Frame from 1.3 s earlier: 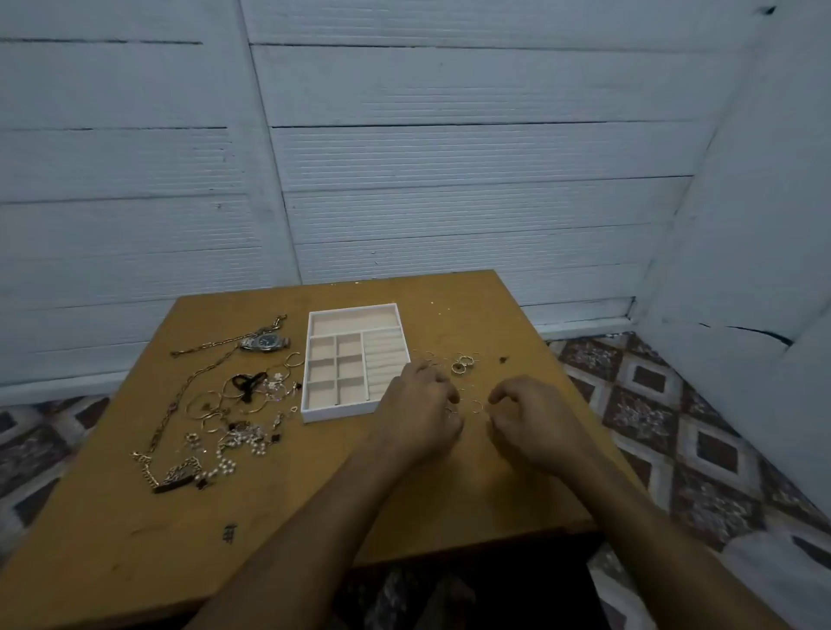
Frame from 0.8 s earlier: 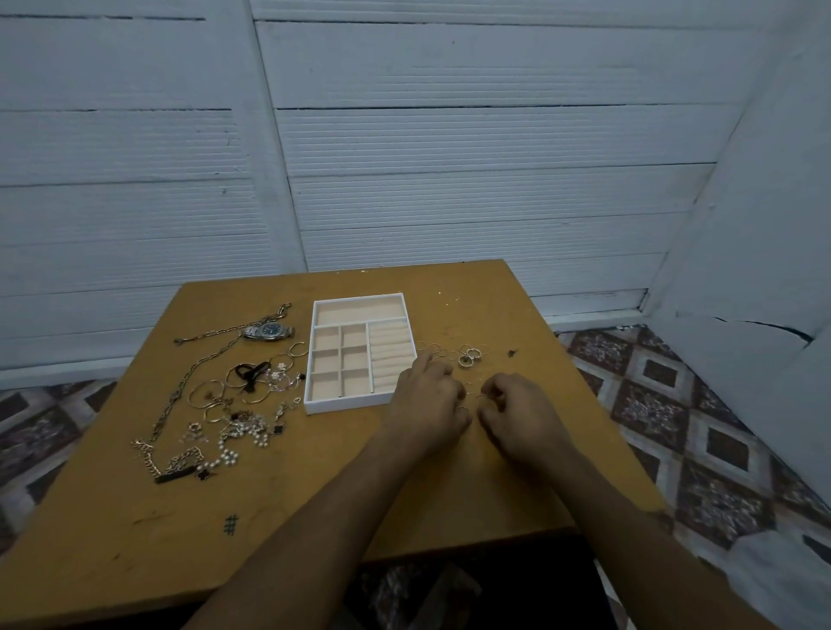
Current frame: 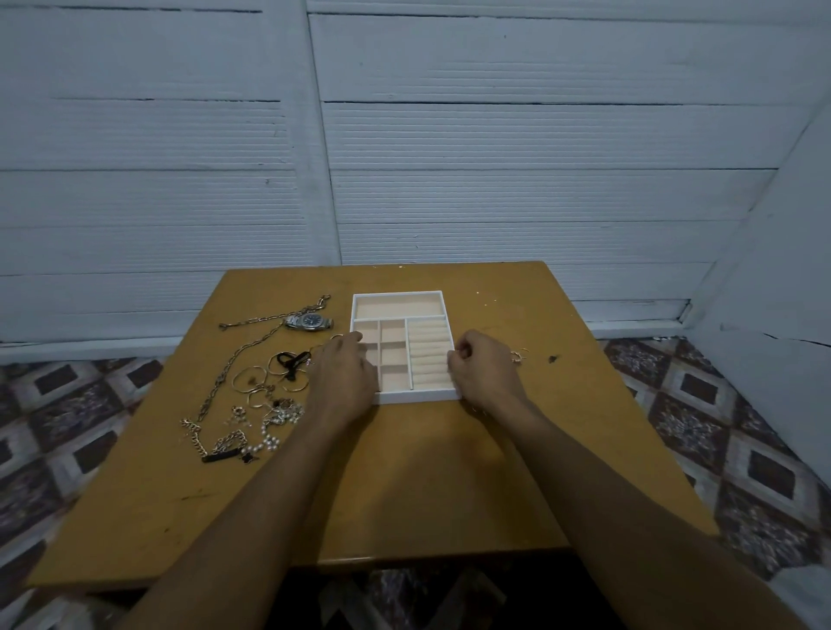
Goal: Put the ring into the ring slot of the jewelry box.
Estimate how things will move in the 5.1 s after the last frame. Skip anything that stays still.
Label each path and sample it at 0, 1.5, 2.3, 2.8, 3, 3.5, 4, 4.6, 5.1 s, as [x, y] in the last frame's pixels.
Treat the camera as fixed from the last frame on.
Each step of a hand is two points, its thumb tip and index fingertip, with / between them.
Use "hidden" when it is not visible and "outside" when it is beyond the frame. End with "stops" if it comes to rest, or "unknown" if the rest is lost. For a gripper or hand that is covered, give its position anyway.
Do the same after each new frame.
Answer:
white jewelry box: [401, 344] [398, 374] [398, 382] stops
thin metal ring: hidden hidden hidden hidden hidden [511, 421] [406, 359] [402, 354] [407, 347]
silver ring: hidden hidden hidden hidden hidden hidden [504, 368] [456, 358] [438, 346]
left hand: [361, 357]/[357, 334] [340, 387]/[345, 371] [402, 379]/[397, 355] [515, 414]/[504, 392] [513, 415]/[505, 400] [514, 409]/[498, 404] [406, 349]/[402, 349] [400, 341]/[401, 349] [406, 339]/[405, 345]
right hand: [453, 350]/[455, 355] [464, 387]/[456, 390] [486, 379]/[476, 374] [529, 394]/[523, 386] [525, 398]/[524, 393] [525, 398]/[525, 395] [516, 376]/[514, 376] [466, 355]/[461, 355] [446, 345]/[445, 347]

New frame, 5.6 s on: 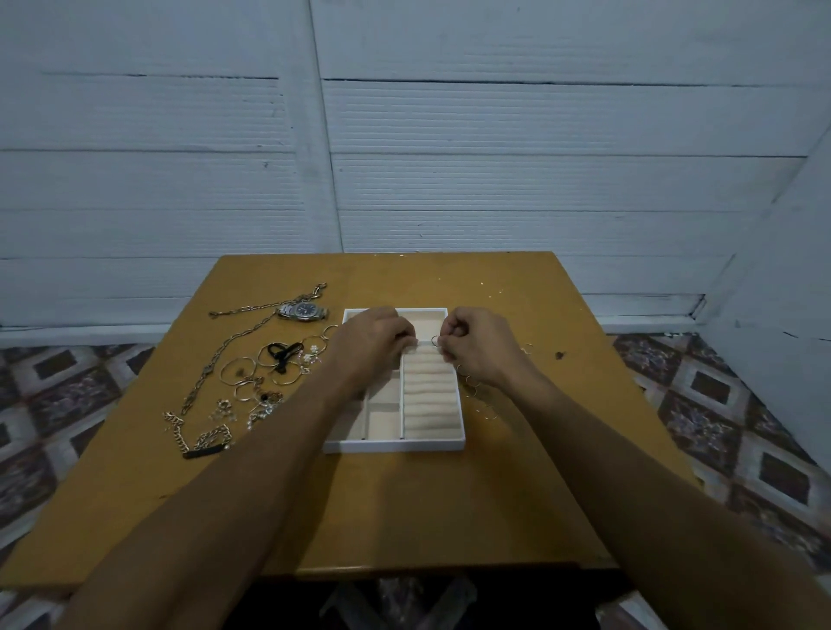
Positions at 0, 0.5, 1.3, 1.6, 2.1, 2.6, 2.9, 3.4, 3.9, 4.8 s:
left hand: [412, 334]/[411, 335] [417, 340]/[414, 341] [402, 348]/[409, 344] [401, 348]/[409, 345] [395, 368]/[414, 352] [376, 347]/[399, 336] [361, 356]/[379, 342] [388, 364]/[390, 347] [394, 365]/[394, 347] [485, 402]/[484, 386]
right hand: [444, 340]/[445, 343] [448, 343]/[445, 344] [448, 341]/[442, 343] [447, 341]/[441, 344] [445, 341]/[439, 342] [442, 335]/[434, 340] [438, 342]/[432, 348] [431, 344]/[422, 348] [433, 342]/[420, 342] [504, 395]/[497, 382]

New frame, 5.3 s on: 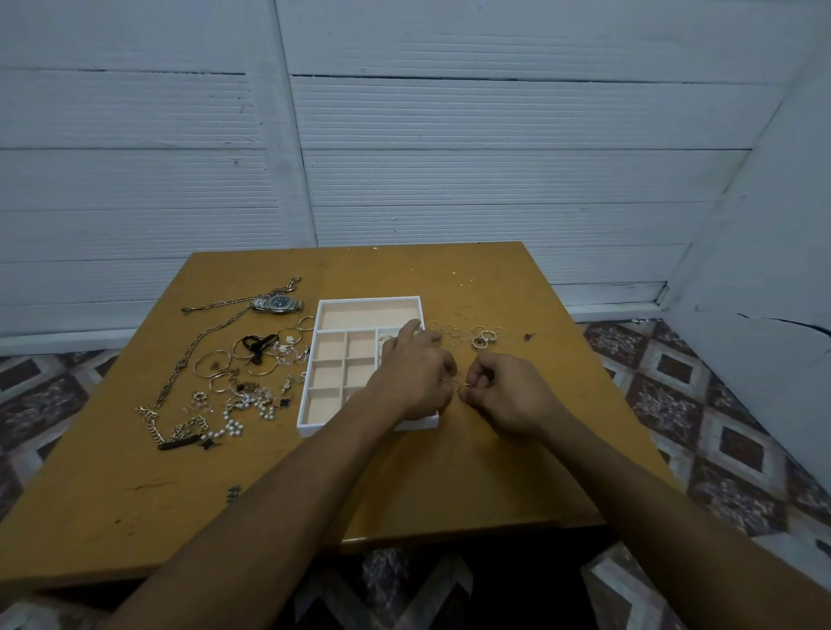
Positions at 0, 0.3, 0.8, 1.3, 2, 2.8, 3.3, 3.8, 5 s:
thin metal ring: hidden hidden [457, 392] [459, 369] [378, 341] [385, 343] [383, 342] [384, 341] hidden
thin metal ring: [462, 386] [478, 389] [485, 381] [493, 376] [412, 333] stops
left hand: [453, 378]/[457, 365] [459, 382]/[461, 373] [464, 386]/[456, 378] [462, 370]/[456, 364] [376, 333]/[379, 336] [381, 327]/[385, 332] [375, 325]/[379, 330] [375, 326]/[378, 330] [375, 357]/[392, 336]
right hand: [461, 392]/[469, 391] [478, 391]/[482, 388] [487, 383]/[490, 379] [492, 372]/[497, 366] [422, 320]/[415, 326] [417, 323]/[413, 324] [414, 328]/[410, 329] [420, 331]/[411, 327] [487, 337]/[475, 326]

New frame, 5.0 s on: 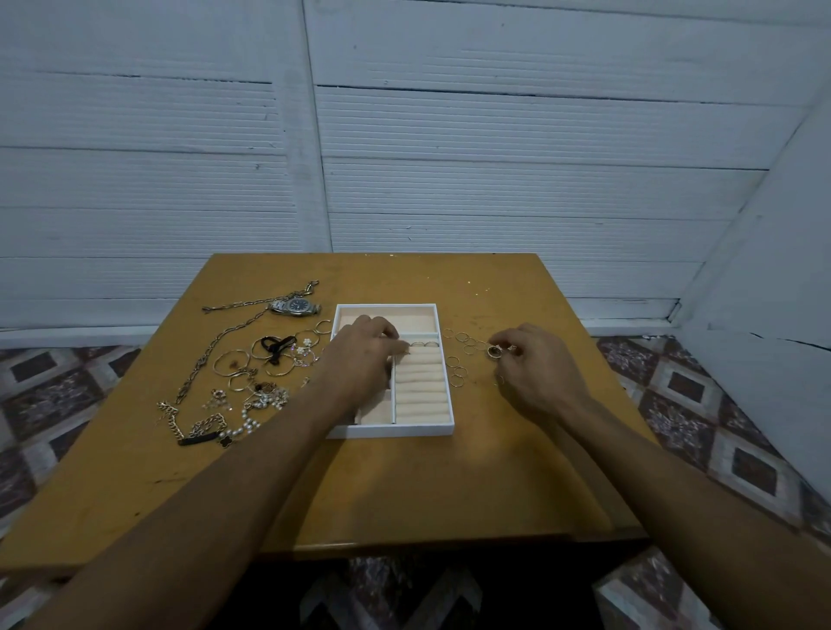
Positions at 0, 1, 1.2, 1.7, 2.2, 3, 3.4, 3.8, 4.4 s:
thin gold ring: [458, 382] [471, 385] [475, 386] [403, 348] [417, 350] stops
thin gold ring: hidden hidden hidden [486, 378] [480, 378] [471, 378] [458, 358] [429, 343] [429, 348]
left hand: [392, 362]/[409, 342] [468, 378]/[457, 363] [477, 379]/[468, 376] [404, 341]/[399, 339] [422, 341]/[416, 339] [393, 370]/[421, 338] [391, 364]/[422, 335] [390, 350]/[396, 331] [397, 361]/[401, 343]
right hand: [504, 347]/[491, 335] [496, 377]/[496, 377] [499, 377]/[501, 375] [489, 371]/[483, 369] [484, 369]/[478, 368] [477, 372]/[470, 373] [467, 352]/[460, 354] [435, 339]/[426, 344] [433, 340]/[428, 341]

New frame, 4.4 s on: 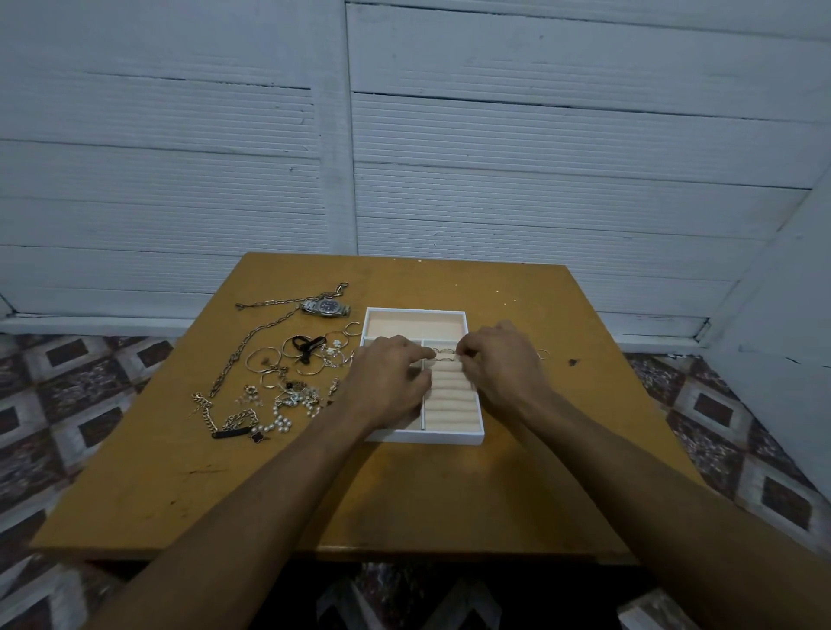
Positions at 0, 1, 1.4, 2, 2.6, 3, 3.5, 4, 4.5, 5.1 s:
thin metal ring: hidden hidden [497, 388] [498, 386] [457, 354] [416, 373] [412, 372] [423, 365] [434, 359] [434, 367]
gold ring: hidden hidden hidden hidden hidden hidden [493, 383] [491, 375] [491, 367] [487, 365]
left hand: [427, 367]/[432, 349] [504, 379]/[499, 361] [491, 376]/[489, 362] [499, 380]/[487, 363] [463, 351]/[453, 347] [413, 376]/[406, 372] [404, 368]/[409, 369] [416, 345]/[417, 345] [428, 353]/[433, 356] [423, 369]/[437, 360]
right hand: [463, 348]/[457, 349] [555, 354]/[545, 340] [573, 370]/[564, 350] [560, 369]/[550, 353] [523, 362]/[513, 355] [477, 364]/[478, 369] [500, 372]/[491, 376] [500, 369]/[491, 372] [500, 357]/[491, 362] [500, 354]/[490, 358]

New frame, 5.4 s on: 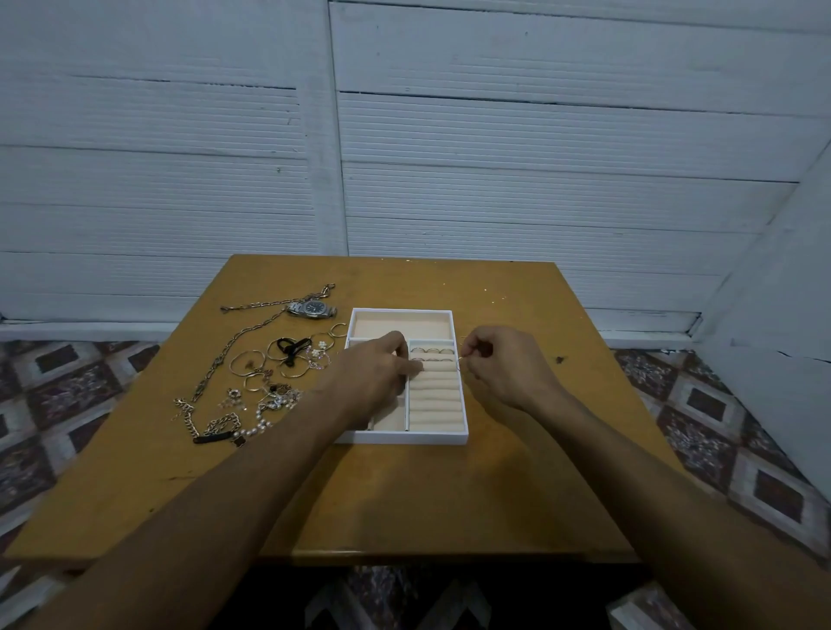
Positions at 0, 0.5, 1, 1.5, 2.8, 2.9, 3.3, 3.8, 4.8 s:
gold ring: [462, 360] [435, 361] [426, 364] [427, 367] hidden hidden hidden hidden hidden
left hand: [402, 381]/[425, 359] [393, 353]/[406, 328] [400, 359]/[405, 342] [396, 360]/[402, 343] [485, 354]/[483, 341] [494, 355]/[484, 345] [493, 352]/[484, 342] [495, 359]/[491, 355] [491, 357]/[491, 359]
right hand: [476, 352]/[461, 357] [440, 354]/[434, 355] [434, 362]/[426, 363] [433, 362]/[425, 364] [545, 355]/[537, 343] [552, 358]/[543, 346] [537, 351]/[526, 343] [540, 358]/[536, 357] [537, 376]/[537, 376]

